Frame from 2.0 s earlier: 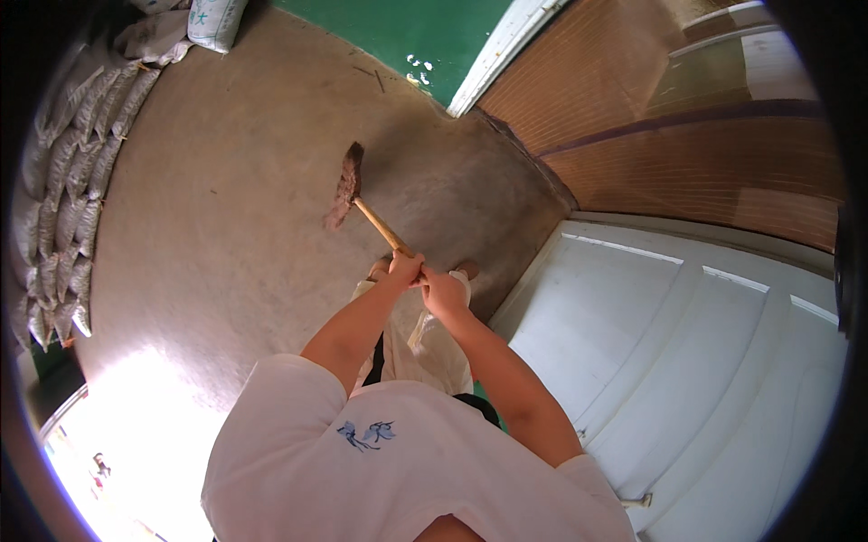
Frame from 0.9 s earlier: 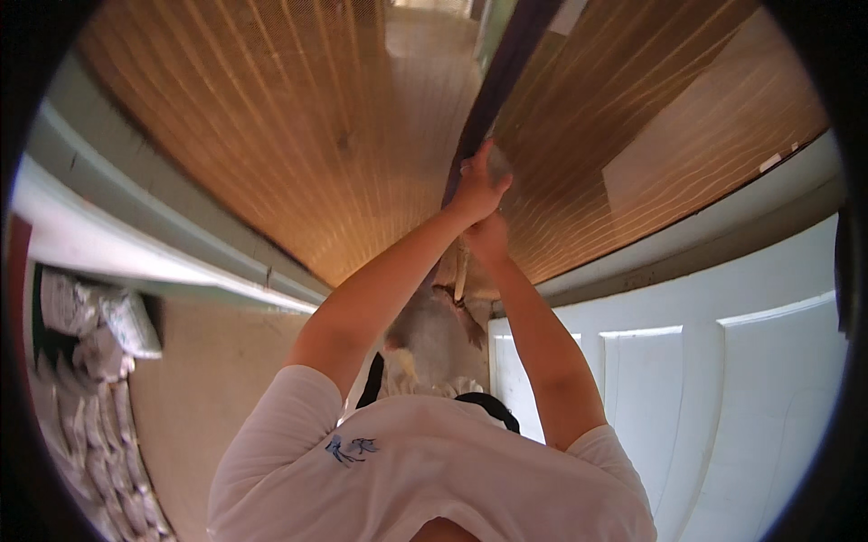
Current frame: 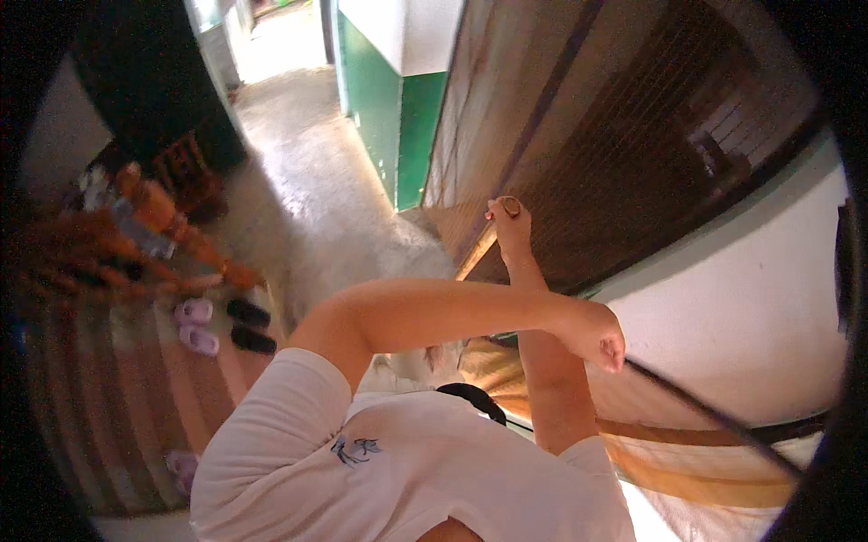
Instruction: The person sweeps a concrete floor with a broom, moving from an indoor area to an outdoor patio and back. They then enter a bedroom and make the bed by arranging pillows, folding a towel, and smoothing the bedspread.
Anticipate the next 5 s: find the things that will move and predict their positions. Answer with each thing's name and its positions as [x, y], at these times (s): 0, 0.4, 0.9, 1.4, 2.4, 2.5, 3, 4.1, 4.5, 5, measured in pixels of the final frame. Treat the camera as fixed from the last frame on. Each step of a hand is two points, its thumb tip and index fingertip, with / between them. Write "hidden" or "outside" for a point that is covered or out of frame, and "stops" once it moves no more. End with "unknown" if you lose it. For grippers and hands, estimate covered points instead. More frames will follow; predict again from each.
wooden-handled broom: [473, 257] [466, 174] [539, 164] [600, 179] [679, 157] [682, 158] [701, 157] hidden hidden [727, 174]
orange-brown striped mesh door curtain: [665, 434] [685, 425] hidden hidden hidden hidden hidden hidden hidden hidden
dark brown mesh door curtain: [563, 108] [568, 70] [643, 154] hidden hidden hidden hidden hidden hidden hidden
left hand: [609, 367]/[617, 361] [543, 124]/[551, 107] [606, 106]/[609, 84] [609, 109]/[609, 101] [637, 148]/[638, 143] [642, 149]/[643, 144] [690, 155]/[694, 155] [734, 163]/[737, 165] [754, 180]/[758, 179] [757, 182]/[761, 185]
right hand: [489, 207]/[490, 211] [515, 144]/[519, 144] [612, 156]/[612, 159] [674, 190]/[673, 196] [686, 172]/[687, 174] [687, 172]/[689, 173] [703, 167]/[704, 169] [721, 173]/[722, 175] stops

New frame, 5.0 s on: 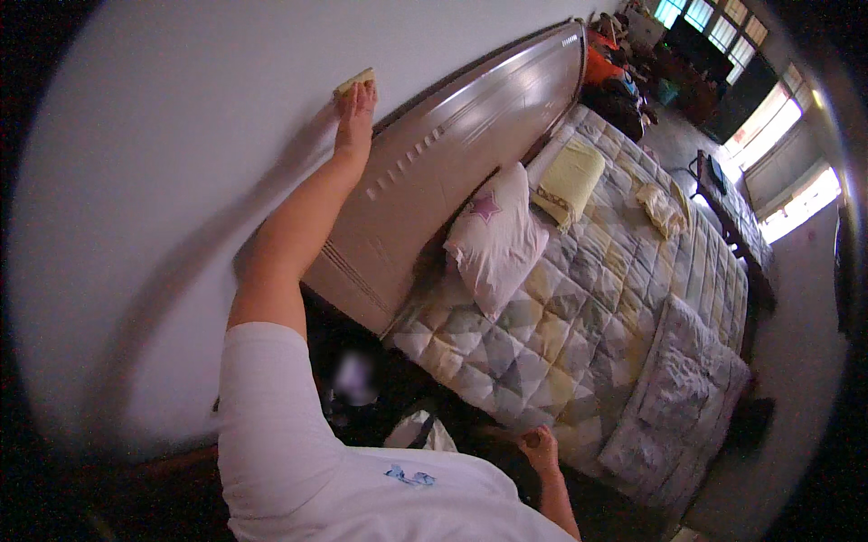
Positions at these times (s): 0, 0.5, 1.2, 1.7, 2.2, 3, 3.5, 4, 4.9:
wooden-handled broom: [496, 432] [526, 454] [521, 541] outside [506, 531] [548, 423] hidden hidden hidden
pink pillow with a star: [496, 238] [496, 238] [496, 238] [496, 238] [496, 238] [528, 239] [592, 329] [552, 333] [555, 313]
left hand: [357, 117]/[372, 90] [418, 180]/[430, 153] [523, 485]/[542, 474] [528, 504]/[539, 497] [478, 390]/[478, 373] [500, 235]/[508, 242] [585, 305]/[571, 293] [460, 355]/[456, 353] [395, 364]/[392, 366]
right hand: [522, 442]/[527, 437] [532, 468]/[537, 465] outside outside outside [559, 364]/[549, 365] [641, 387]/[629, 377] [562, 412]/[558, 419] [464, 307]/[470, 316]

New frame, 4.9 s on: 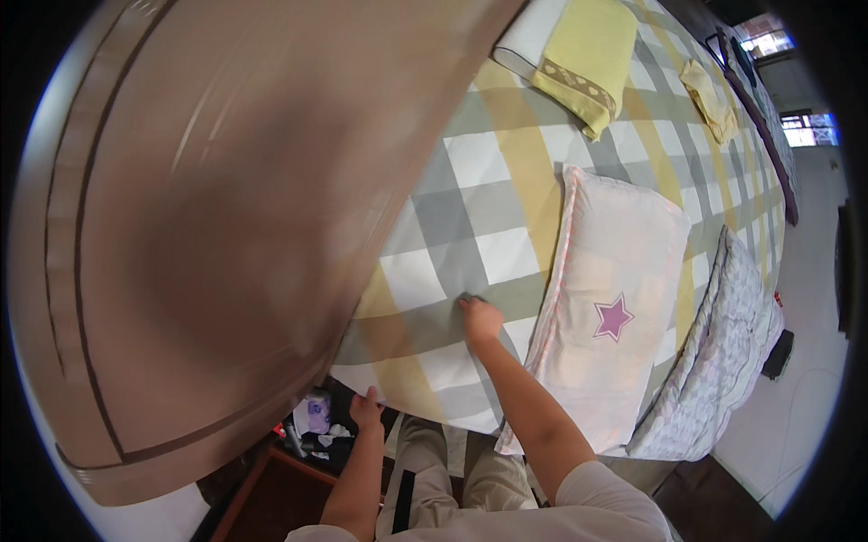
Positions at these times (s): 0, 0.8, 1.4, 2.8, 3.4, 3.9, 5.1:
pink pillow with a star: [604, 314] [609, 315] [553, 280] [512, 248] stops
white foam pillow: [532, 34] [532, 34] [532, 34] [551, 15] [525, 198] [550, 187] [550, 187]
yellow towel with a brown heart border: [589, 61] [589, 61] [589, 61] [597, 40] [560, 223] [575, 215] [549, 198]
left hand: [373, 386]/[370, 385] [552, 404]/[534, 378] [423, 364]/[400, 320] [528, 41]/[501, 49] [430, 319]/[402, 302] [487, 306]/[476, 294] [420, 276]/[414, 278]
right hand: [462, 301]/[472, 310] [647, 335]/[648, 330] [621, 323]/[614, 304] [613, 88]/[608, 89] [535, 357]/[550, 330] [569, 322]/[568, 322] [542, 71]/[551, 72]

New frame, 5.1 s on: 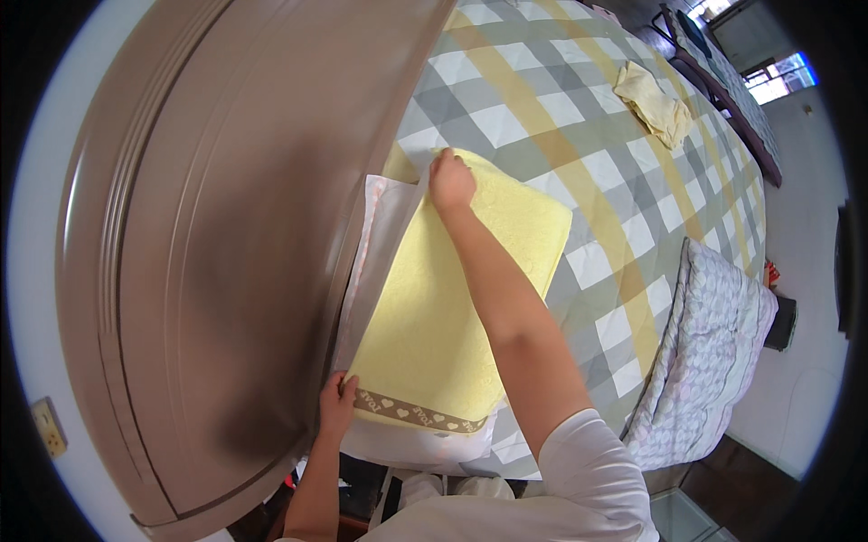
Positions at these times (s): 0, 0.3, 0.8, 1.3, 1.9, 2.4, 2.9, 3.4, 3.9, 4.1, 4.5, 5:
white foam pillow: [434, 298] [434, 298] [463, 276] [495, 101] [483, 126] [483, 126] [483, 126] [483, 126] hidden hidden hidden hidden
yellow towel with a brown heart border: [448, 298] [455, 294] [468, 284] [500, 108] [508, 94] stops
left hand: [352, 378]/[350, 378] [349, 373]/[345, 369] [383, 380]/[372, 352] [425, 173]/[404, 145] [450, 463]/[466, 445] [551, 381]/[567, 359] [542, 455]/[561, 442] [559, 488]/[578, 475] [595, 455]/[617, 433] [595, 450]/[612, 429] [674, 419]/[679, 409] [721, 398]/[713, 394]
right hand: [432, 162]/[443, 158] [506, 224]/[526, 204] [493, 378]/[512, 351] [542, 172]/[561, 153] [515, 484]/[519, 477] [575, 374]/[598, 371] [570, 468]/[584, 459] [599, 503]/[609, 504] [650, 447]/[661, 436] [688, 444]/[698, 440] [695, 441]/[703, 431] [735, 390]/[737, 385]

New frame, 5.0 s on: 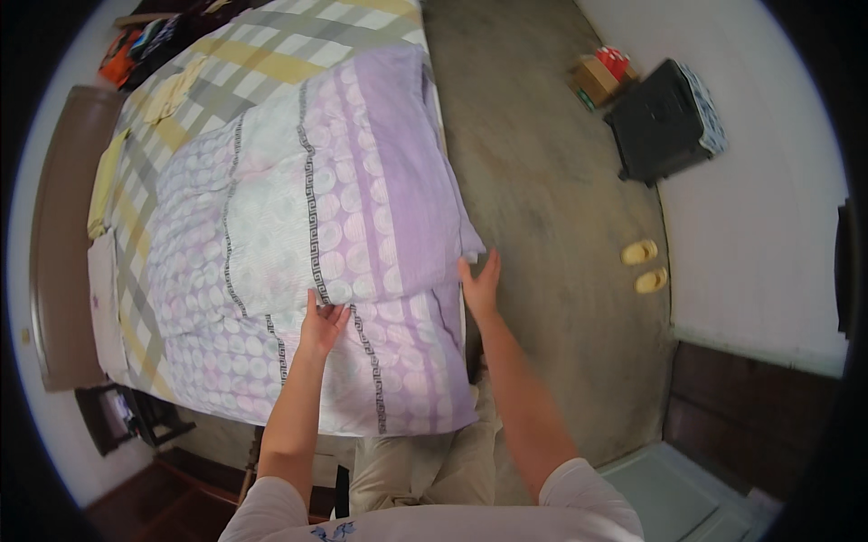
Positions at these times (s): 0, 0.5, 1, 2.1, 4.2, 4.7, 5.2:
purple and white patterned quilt: [305, 244] [308, 248] [305, 267] [309, 266] [289, 269] [324, 285] [298, 279]
left hand: [314, 292]/[329, 292] [281, 279]/[272, 275] [389, 388]/[383, 381] [434, 393]/[417, 411] [183, 390]/[183, 377] [169, 223]/[168, 218] [191, 336]/[181, 310]
right hand: [460, 264]/[487, 252] [420, 271]/[413, 263] [459, 347]/[458, 341] [389, 220]/[367, 199] [217, 396]/[218, 372] [216, 398]/[219, 377] [306, 419]/[322, 426]

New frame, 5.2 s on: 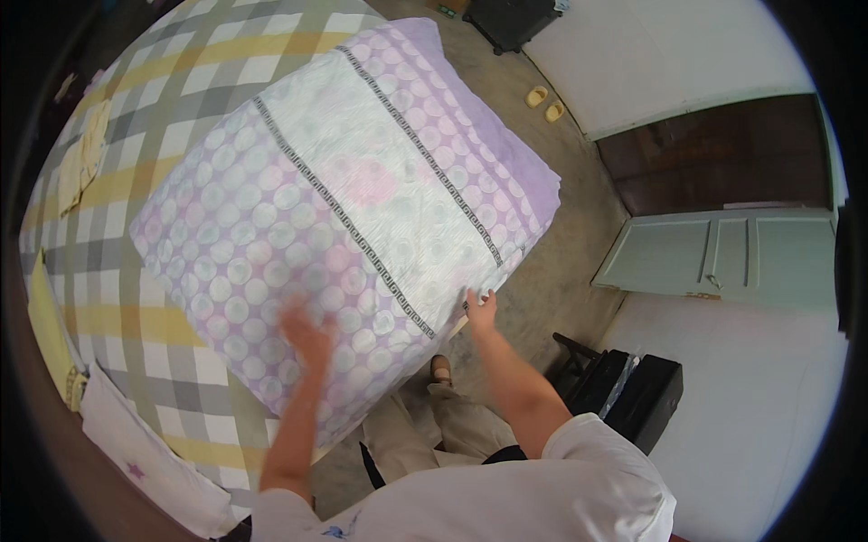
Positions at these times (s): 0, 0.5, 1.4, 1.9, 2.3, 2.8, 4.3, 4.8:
purple and white patterned quilt: [346, 224] [354, 200] [347, 227] [372, 210] [355, 210] stops
left hand: [329, 316]/[301, 296] [380, 308]/[375, 286] [438, 296]/[425, 305] [540, 211]/[524, 205] [478, 164]/[460, 167] [464, 53]/[450, 50] outside/[231, 1] outside
right hand: [472, 292]/[485, 289] [516, 199]/[503, 198] [528, 223]/[524, 228] [562, 207]/[550, 206] [476, 108]/[464, 105] [427, 23]/[420, 21] outside outside/[172, 7]

